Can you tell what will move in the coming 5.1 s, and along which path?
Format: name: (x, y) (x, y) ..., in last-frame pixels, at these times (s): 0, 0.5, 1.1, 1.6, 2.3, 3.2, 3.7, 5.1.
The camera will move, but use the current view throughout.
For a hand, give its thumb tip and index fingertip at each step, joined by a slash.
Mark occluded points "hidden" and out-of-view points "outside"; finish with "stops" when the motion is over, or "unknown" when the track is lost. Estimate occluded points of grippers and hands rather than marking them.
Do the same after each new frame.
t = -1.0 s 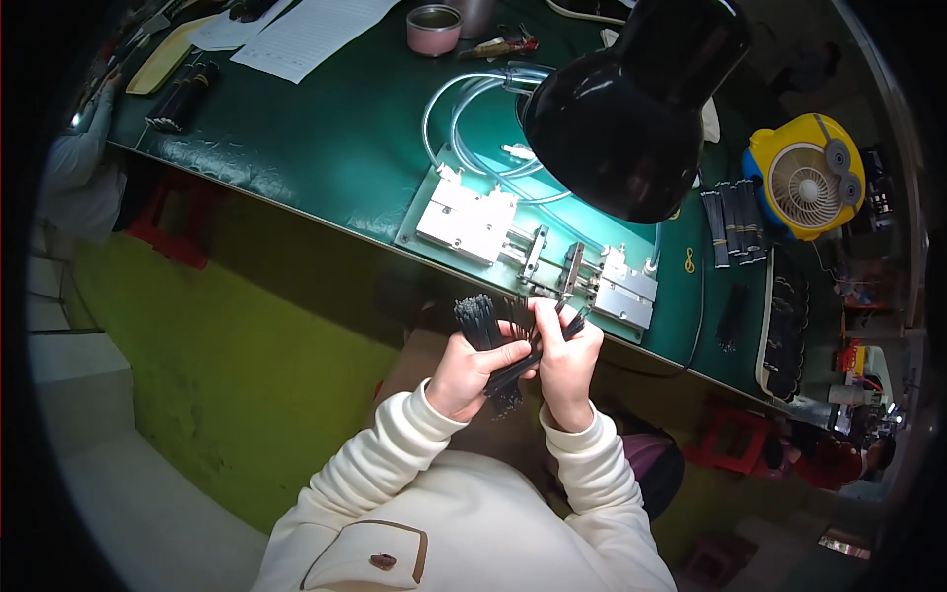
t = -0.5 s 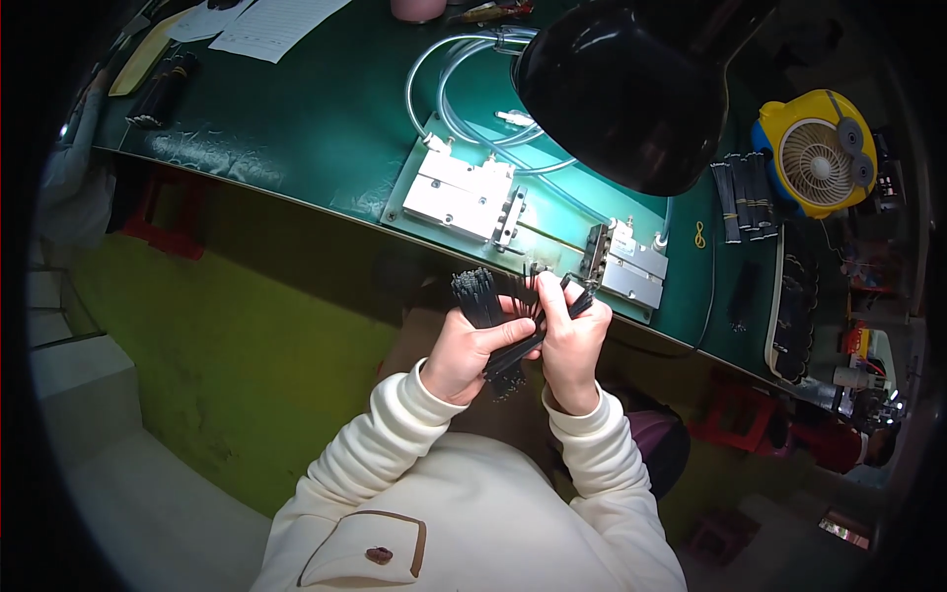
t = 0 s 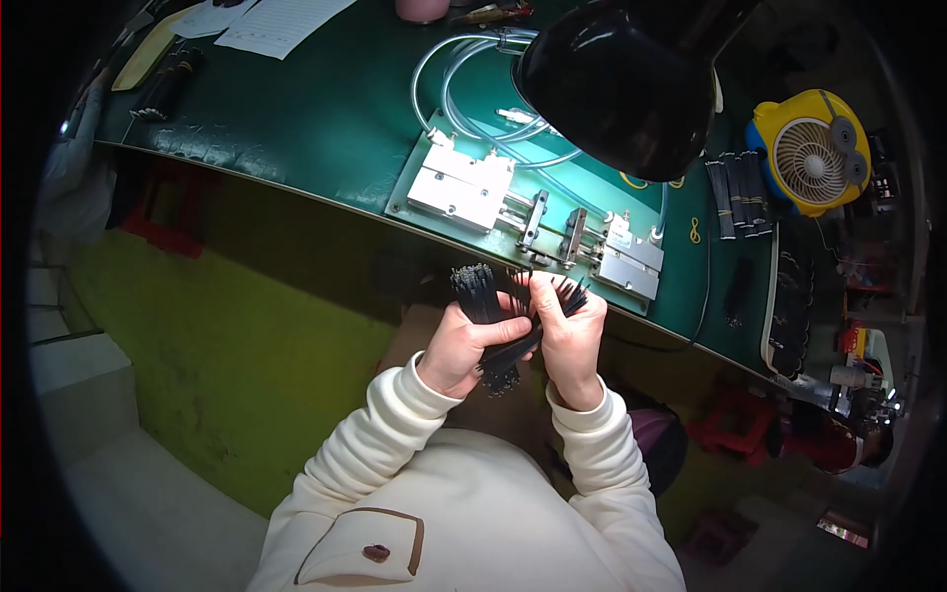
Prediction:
thick bundle of black wires: (485, 317) (486, 316) (487, 318) (486, 314) (485, 320) (461, 319) (496, 329) (494, 319)
left hand: (522, 321)/(525, 313) (525, 315)/(527, 309) (525, 322)/(526, 316) (525, 319)/(525, 313) (522, 327)/(519, 322) (491, 314)/(489, 307) (526, 326)/(523, 320) (533, 318)/(526, 317)
right hand: (536, 276)/(522, 284) (545, 271)/(531, 276) (541, 275)/(526, 290) (542, 269)/(525, 280) (538, 275)/(519, 285) (513, 274)/(499, 297) (538, 288)/(524, 288) (543, 275)/(524, 288)

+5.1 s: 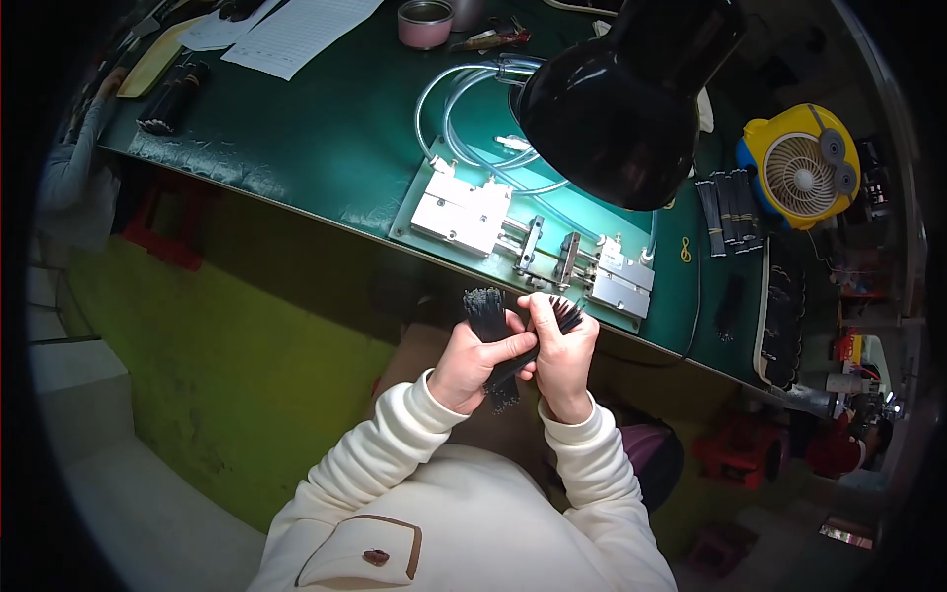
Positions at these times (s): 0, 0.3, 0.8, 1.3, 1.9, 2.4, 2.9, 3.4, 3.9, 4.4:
left hand: (530, 336)/(523, 336) (530, 331)/(524, 331) (512, 343)/(521, 330) (515, 346)/(524, 324) (519, 337)/(526, 320) (518, 339)/(523, 318) (519, 333)/(524, 317) stops

